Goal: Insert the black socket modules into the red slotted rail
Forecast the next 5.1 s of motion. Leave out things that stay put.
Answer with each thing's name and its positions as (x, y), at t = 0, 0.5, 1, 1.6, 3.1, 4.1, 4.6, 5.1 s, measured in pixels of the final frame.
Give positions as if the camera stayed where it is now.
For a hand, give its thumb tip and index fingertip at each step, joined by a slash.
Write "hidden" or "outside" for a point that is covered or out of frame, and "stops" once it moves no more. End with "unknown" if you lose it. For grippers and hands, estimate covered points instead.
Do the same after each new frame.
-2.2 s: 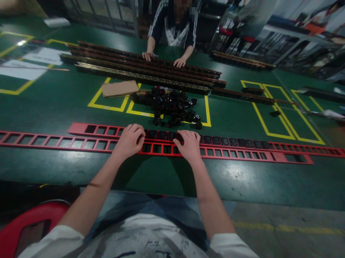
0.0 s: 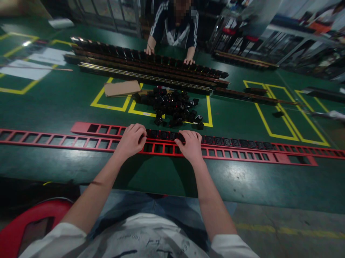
red slotted rail with black sockets: (206, 142) (206, 142) (206, 142) (206, 142) (206, 141) (220, 142) stops
left hand: (144, 136)/(145, 137) (144, 136)/(145, 137) (144, 136)/(145, 137) (144, 136)/(146, 135) (137, 136)/(138, 128) (160, 115)/(160, 106) (156, 110)/(160, 105) (149, 105)/(149, 98)

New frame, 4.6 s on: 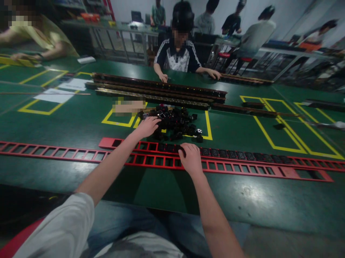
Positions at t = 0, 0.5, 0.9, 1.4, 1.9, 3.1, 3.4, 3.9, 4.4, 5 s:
black socket module: hidden (150, 118) (146, 125) (142, 128) (142, 135) (151, 146) stops
left hand: (158, 125)/(161, 121) (152, 121)/(152, 115) (148, 127)/(149, 121) (145, 132)/(144, 125) (145, 138)/(146, 131) (149, 150)/(156, 141) (151, 150)/(156, 142) stops

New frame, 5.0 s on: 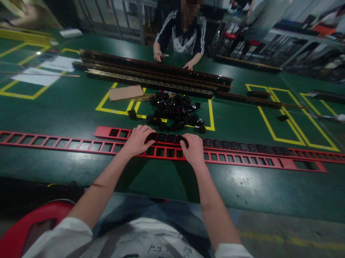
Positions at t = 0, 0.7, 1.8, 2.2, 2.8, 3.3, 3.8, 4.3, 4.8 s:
black socket module: (132, 114) (132, 114) (132, 114) (132, 114) (132, 117) (133, 120) (137, 132) stops
left hand: (153, 139)/(155, 133) (152, 138)/(155, 132) (154, 139)/(156, 132) (137, 121)/(135, 109) (135, 120)/(134, 113) (136, 125)/(135, 113) (141, 135)/(142, 124) (141, 135)/(144, 124) (141, 136)/(146, 124)

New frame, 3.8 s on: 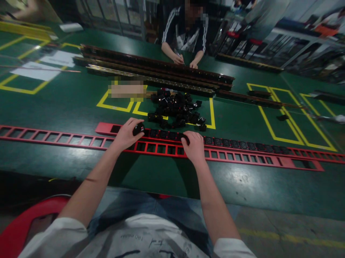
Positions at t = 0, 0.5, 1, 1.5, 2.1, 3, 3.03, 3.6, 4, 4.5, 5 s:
black socket module: (139, 129) (139, 129) (140, 130) (143, 131) stops
left hand: (143, 132)/(144, 121) (143, 132)/(145, 121) (142, 133)/(148, 122) (143, 135)/(149, 125) (142, 135)/(150, 125) (143, 135)/(149, 127) stops

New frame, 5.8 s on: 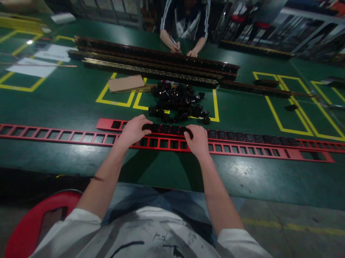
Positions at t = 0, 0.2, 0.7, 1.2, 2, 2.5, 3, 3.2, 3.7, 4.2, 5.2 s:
black socket module: (153, 111) (153, 111) (153, 111) (153, 111) (153, 111) (153, 111) (152, 108) (153, 111) (138, 110) (127, 116) (129, 119)
left hand: (150, 130)/(152, 124) (149, 130)/(151, 124) (150, 130)/(152, 123) (148, 128)/(152, 125) (148, 130)/(152, 125) (148, 130)/(152, 124) (154, 112)/(154, 105) (155, 114)/(156, 105) (137, 114)/(140, 102) (126, 118)/(128, 109) (125, 120)/(131, 112)

